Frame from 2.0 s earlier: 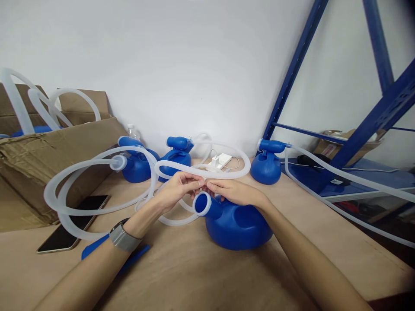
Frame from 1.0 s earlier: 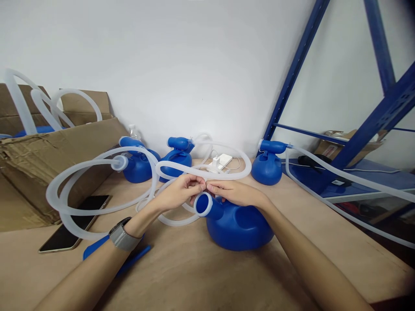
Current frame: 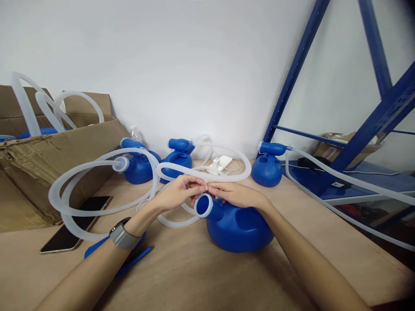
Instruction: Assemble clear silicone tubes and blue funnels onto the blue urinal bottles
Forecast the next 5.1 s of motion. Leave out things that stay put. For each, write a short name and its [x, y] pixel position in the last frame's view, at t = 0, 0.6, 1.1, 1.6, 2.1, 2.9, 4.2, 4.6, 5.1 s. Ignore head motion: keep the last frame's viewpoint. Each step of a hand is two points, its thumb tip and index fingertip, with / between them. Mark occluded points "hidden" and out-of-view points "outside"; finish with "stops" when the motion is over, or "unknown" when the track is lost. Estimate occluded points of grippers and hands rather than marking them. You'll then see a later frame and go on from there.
blue urinal bottle: [239, 225] [239, 225] [239, 225] [246, 235] [253, 221] [249, 214] [255, 205] stops
blue funnel with handle: [115, 254] [115, 254] [115, 254] [115, 254] [115, 254] [115, 254] [171, 211] [179, 208] [177, 206]
white silicone ring: [204, 206] [203, 206] [203, 205] [209, 207] [213, 209] [189, 202] [149, 195] [165, 205] [163, 202]
left hand: [209, 189]/[207, 192] [205, 183]/[205, 190] [197, 200]/[195, 200] [208, 220]/[204, 217] [214, 228]/[207, 224] [184, 214]/[180, 214] [153, 195]/[148, 184] [169, 212]/[169, 195] [168, 211]/[169, 193]
right hand: [206, 187]/[202, 197] [205, 190]/[207, 200] [207, 208]/[200, 200] [211, 220]/[208, 198] [205, 218]/[209, 202] [213, 213]/[217, 201] [182, 237]/[185, 196] [189, 232]/[190, 195] [193, 213]/[205, 183]

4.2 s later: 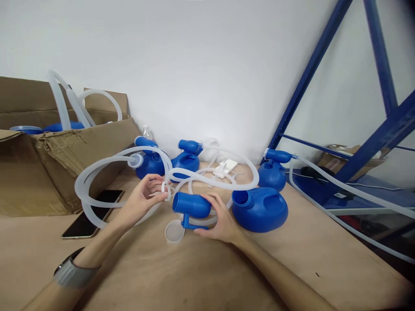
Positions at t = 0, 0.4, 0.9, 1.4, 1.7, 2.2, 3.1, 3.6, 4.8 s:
blue funnel with handle: [193, 206] [198, 204] [197, 202] [202, 208] [205, 213] [211, 211] [211, 198] [213, 197] [206, 211]
white silicone ring: [166, 191] [178, 202] [177, 199] [182, 208] [184, 213] [191, 214] [192, 191] hidden [188, 212]
clear round lid with chain: [174, 231] [174, 231] [174, 231] [174, 231] [174, 231] [174, 231] [174, 231] [176, 230] [182, 214]
left hand: [171, 191]/[165, 181] [184, 208]/[182, 193] [183, 207]/[182, 190] [186, 215]/[185, 195] [189, 223]/[188, 202] [189, 228]/[193, 204] [185, 215]/[180, 186] [181, 239]/[176, 223] [177, 218]/[186, 201]
right hand: [194, 233]/[198, 195] [199, 229]/[202, 194] [205, 211]/[215, 184] [210, 214]/[212, 187] [211, 221]/[204, 199] [215, 204]/[207, 198] [217, 189]/[210, 189] [216, 195]/[223, 187] [214, 193]/[203, 208]

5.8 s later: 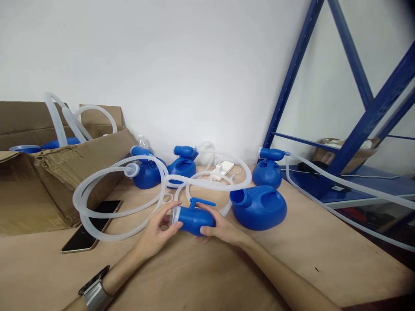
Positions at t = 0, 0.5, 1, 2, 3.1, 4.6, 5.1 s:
blue funnel with handle: [196, 220] [193, 235] [200, 241] [186, 230] [190, 235] [194, 242] [194, 241]
white silicone ring: [176, 217] [173, 231] [179, 245] [168, 231] [174, 245] [182, 253] [181, 249]
clear round lid with chain: [174, 217] [171, 230] [178, 243] [166, 230] [172, 245] [180, 253] [178, 250]
left hand: [179, 219]/[179, 203] [170, 239]/[181, 217] [175, 258]/[193, 225] [177, 203]/[174, 219] [185, 217]/[178, 231] [188, 226]/[183, 239] [188, 224]/[191, 225]
right hand: [198, 222]/[194, 204] [196, 223]/[186, 224] [198, 231]/[184, 226] [186, 241]/[182, 216] [195, 225]/[187, 217] [196, 232]/[191, 217] [192, 221]/[194, 221]

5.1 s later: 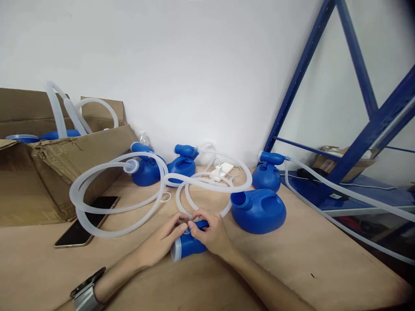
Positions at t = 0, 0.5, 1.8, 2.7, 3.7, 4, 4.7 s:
blue urinal bottle: [259, 211] [259, 211] [256, 222] [252, 224] [251, 225] [252, 222] [270, 209]
blue funnel with handle: [192, 242] [203, 203] [208, 199] [208, 199] [208, 199] [212, 209] [194, 199]
white silicone ring: [165, 197] [167, 195] [236, 205] hidden [239, 214] [229, 207] [240, 187]
left hand: [186, 224]/[189, 226] [171, 203]/[170, 196] [243, 216]/[236, 196] [250, 193]/[249, 204] [240, 188]/[258, 203] [223, 193]/[222, 186] [196, 208]/[191, 187]
right hand: [191, 221]/[192, 222] [209, 193]/[208, 192] [241, 228]/[245, 200] [239, 226]/[244, 201] [237, 223]/[243, 201] [239, 217]/[245, 200] [234, 218]/[229, 219]

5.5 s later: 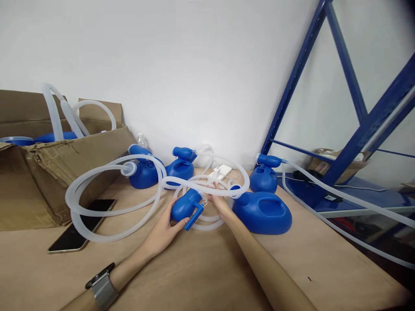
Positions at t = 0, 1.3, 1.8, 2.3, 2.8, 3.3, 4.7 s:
blue urinal bottle: [263, 213] [263, 213] [263, 213] [263, 213] [260, 210] [257, 213] [254, 219]
blue funnel with handle: [186, 206] [179, 204] [196, 206] stops
white silicone ring: hidden [190, 199] [202, 210] stops
white silicone ring: [236, 190] [236, 190] [236, 190] [236, 190] [233, 186] [230, 192] [231, 202]
clear silicone tube with cap: [206, 225] [214, 248] [195, 238] [199, 240] [193, 245] [202, 235] [221, 247]
left hand: [187, 216]/[181, 197] [178, 208]/[172, 192] [187, 170]/[190, 172] [210, 189]/[201, 190] [204, 179]/[200, 181] [211, 177]/[210, 178] [227, 209]/[231, 195]
right hand: [208, 183]/[210, 177] [221, 194]/[214, 189] [216, 192]/[215, 190] [210, 197]/[210, 197] [244, 195]/[246, 190] [238, 201]/[241, 193] [234, 210]/[239, 193]

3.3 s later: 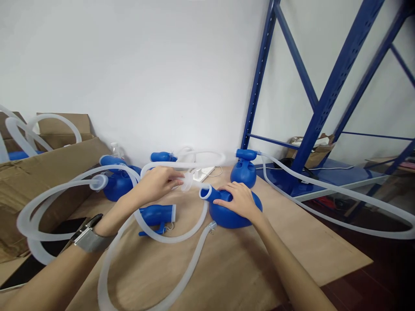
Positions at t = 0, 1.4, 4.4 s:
blue urinal bottle: [234, 207] [231, 214] [234, 217]
white silicone ring: [206, 192] [206, 201] hidden
clear silicone tube with cap: [159, 242] [168, 252] [165, 250]
left hand: [182, 180]/[183, 180] [200, 209]/[204, 195] [213, 204]/[207, 195]
right hand: [214, 199]/[218, 191] [210, 209]/[215, 191] [218, 196]/[210, 197]

